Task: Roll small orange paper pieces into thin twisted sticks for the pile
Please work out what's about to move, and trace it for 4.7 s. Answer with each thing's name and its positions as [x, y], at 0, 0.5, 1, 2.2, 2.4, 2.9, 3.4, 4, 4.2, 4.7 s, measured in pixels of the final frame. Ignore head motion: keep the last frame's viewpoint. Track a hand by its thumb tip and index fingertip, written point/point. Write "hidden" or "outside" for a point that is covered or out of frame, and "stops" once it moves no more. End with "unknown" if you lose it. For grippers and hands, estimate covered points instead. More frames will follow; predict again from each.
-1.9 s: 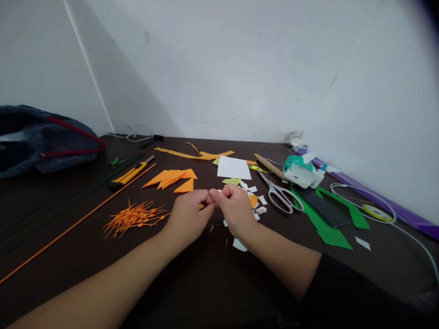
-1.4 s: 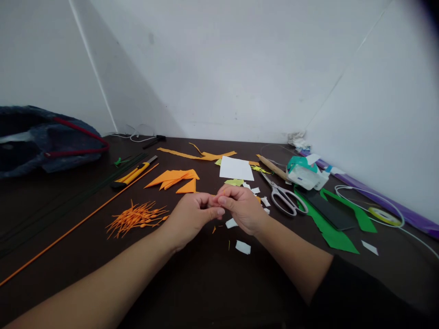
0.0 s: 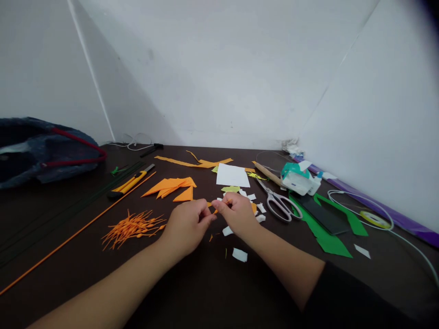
small rolled orange paper stick: [214, 211] [213, 213] [208, 206] [212, 206] [209, 208] [212, 206] [212, 208] [139, 224] hidden hidden
left hand: [214, 215]/[206, 223] [219, 220]/[216, 211] [208, 207]/[205, 213] [211, 213]/[202, 216] [209, 212]/[201, 216] [215, 212]/[209, 216] [214, 215]/[210, 219] [144, 218]/[136, 225] [153, 217]/[149, 225] [214, 224]/[216, 229]
right hand: [214, 201]/[225, 213] [212, 203]/[223, 214] [226, 194]/[223, 191] [217, 198]/[219, 202] [224, 193]/[226, 198] [217, 203]/[215, 201] [216, 204]/[214, 204] [219, 205]/[219, 207] [224, 198]/[225, 205] [236, 224]/[230, 219]

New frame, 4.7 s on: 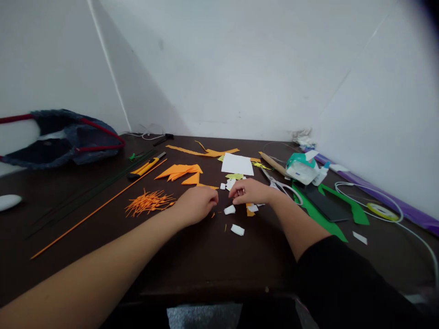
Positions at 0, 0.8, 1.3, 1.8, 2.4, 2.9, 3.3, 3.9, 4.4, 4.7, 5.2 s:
white paper scrap: [230, 210] [212, 193] [209, 191] [214, 193] [217, 197] [220, 203] stops
left hand: [215, 202]/[217, 207] [212, 200]/[214, 193] [212, 195]/[212, 191] [213, 189]/[213, 188] [215, 195]/[215, 195] [212, 185]/[214, 191] [213, 187]/[213, 195] [210, 184]/[209, 189] [216, 189]/[216, 194] [212, 182]/[212, 189] [215, 188]/[217, 189]
right hand: [235, 204]/[230, 200] [214, 193]/[214, 192] [216, 193]/[215, 194] [219, 191]/[220, 191] [220, 189]/[221, 189] [219, 190]/[214, 186] [218, 194]/[217, 194] [217, 191]/[213, 187] [216, 191]/[216, 189] [213, 186]/[209, 185] [215, 184]/[213, 185]

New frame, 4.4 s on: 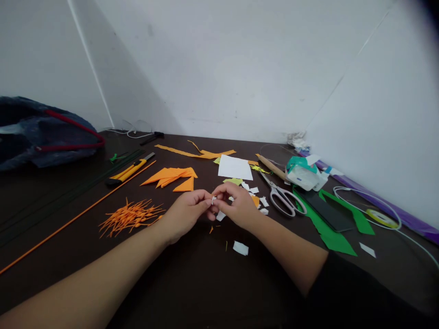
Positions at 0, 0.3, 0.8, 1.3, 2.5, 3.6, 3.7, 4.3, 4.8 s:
orange paper triangle: hidden hidden hidden hidden [194, 209] [196, 204] [198, 201] [203, 201] [207, 197]
left hand: [216, 201]/[217, 207] [211, 192]/[211, 202] [215, 200]/[218, 202] [208, 194]/[204, 200] [196, 189]/[198, 196] [190, 208]/[186, 208] [191, 206]/[187, 206] [203, 210]/[203, 197] [207, 201]/[203, 204]
right hand: [216, 202]/[216, 201] [213, 197]/[208, 196] [214, 194]/[213, 196] [210, 194]/[202, 194] [214, 197]/[212, 202] [214, 204]/[220, 205] [214, 204]/[222, 204] [215, 197]/[212, 199] [212, 203]/[212, 205]

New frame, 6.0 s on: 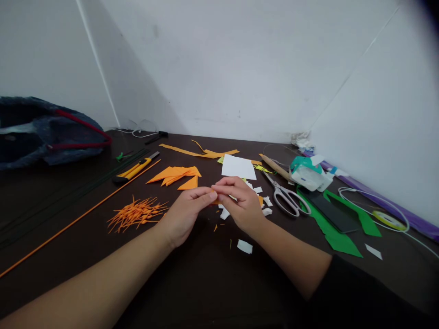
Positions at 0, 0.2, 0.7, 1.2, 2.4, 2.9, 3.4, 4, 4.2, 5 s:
left hand: [217, 196]/[224, 197] [217, 194]/[222, 197] [218, 198]/[220, 207] [217, 199]/[219, 206] [218, 202]/[217, 212] [219, 209]/[224, 207] [219, 203]/[221, 209] [216, 198]/[214, 205] [218, 199]/[221, 199] [217, 206]/[223, 202]
right hand: [221, 195]/[212, 188] [221, 197]/[211, 191] [222, 195]/[218, 193] [226, 201]/[212, 200] [221, 199]/[217, 203] [222, 205]/[224, 204] [219, 206]/[220, 202] [218, 197]/[210, 195] [220, 196]/[211, 193] [224, 200]/[222, 200]

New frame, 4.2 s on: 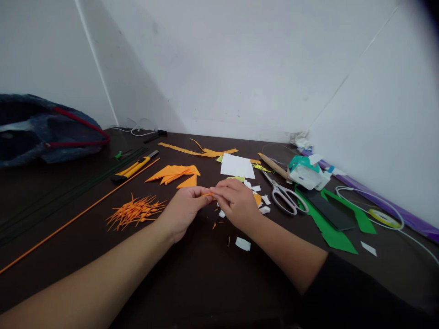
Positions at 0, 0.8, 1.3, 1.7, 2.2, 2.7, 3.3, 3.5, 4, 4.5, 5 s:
orange paper triangle: [209, 195] [215, 194] [217, 197] [220, 196] [216, 196] [217, 197] [217, 198] [212, 199] [213, 204] [213, 198] [214, 197]
left hand: [216, 197]/[219, 197] [215, 204]/[221, 200] [217, 200]/[215, 204] [216, 194]/[218, 203] [215, 198]/[214, 202] [216, 199]/[215, 208] [215, 199]/[214, 208] [215, 203]/[210, 206] [218, 200]/[217, 207] [216, 203]/[209, 206] [216, 199]/[214, 207]
right hand: [218, 194]/[210, 192] [222, 198]/[221, 198] [220, 201]/[217, 203] [223, 198]/[218, 200] [218, 197]/[219, 199] [220, 201]/[219, 204] [219, 202]/[218, 203] [219, 202]/[217, 203] [223, 200]/[220, 199] stops

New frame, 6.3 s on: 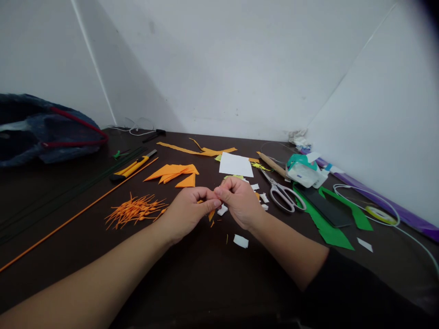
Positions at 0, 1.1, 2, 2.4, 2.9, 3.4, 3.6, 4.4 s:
right hand: [215, 191]/[225, 195] [216, 192]/[220, 193] [222, 182]/[228, 196] [217, 193]/[216, 193] [226, 179]/[226, 187] [218, 195]/[221, 195] [220, 189]/[225, 192] [218, 196]/[220, 199]

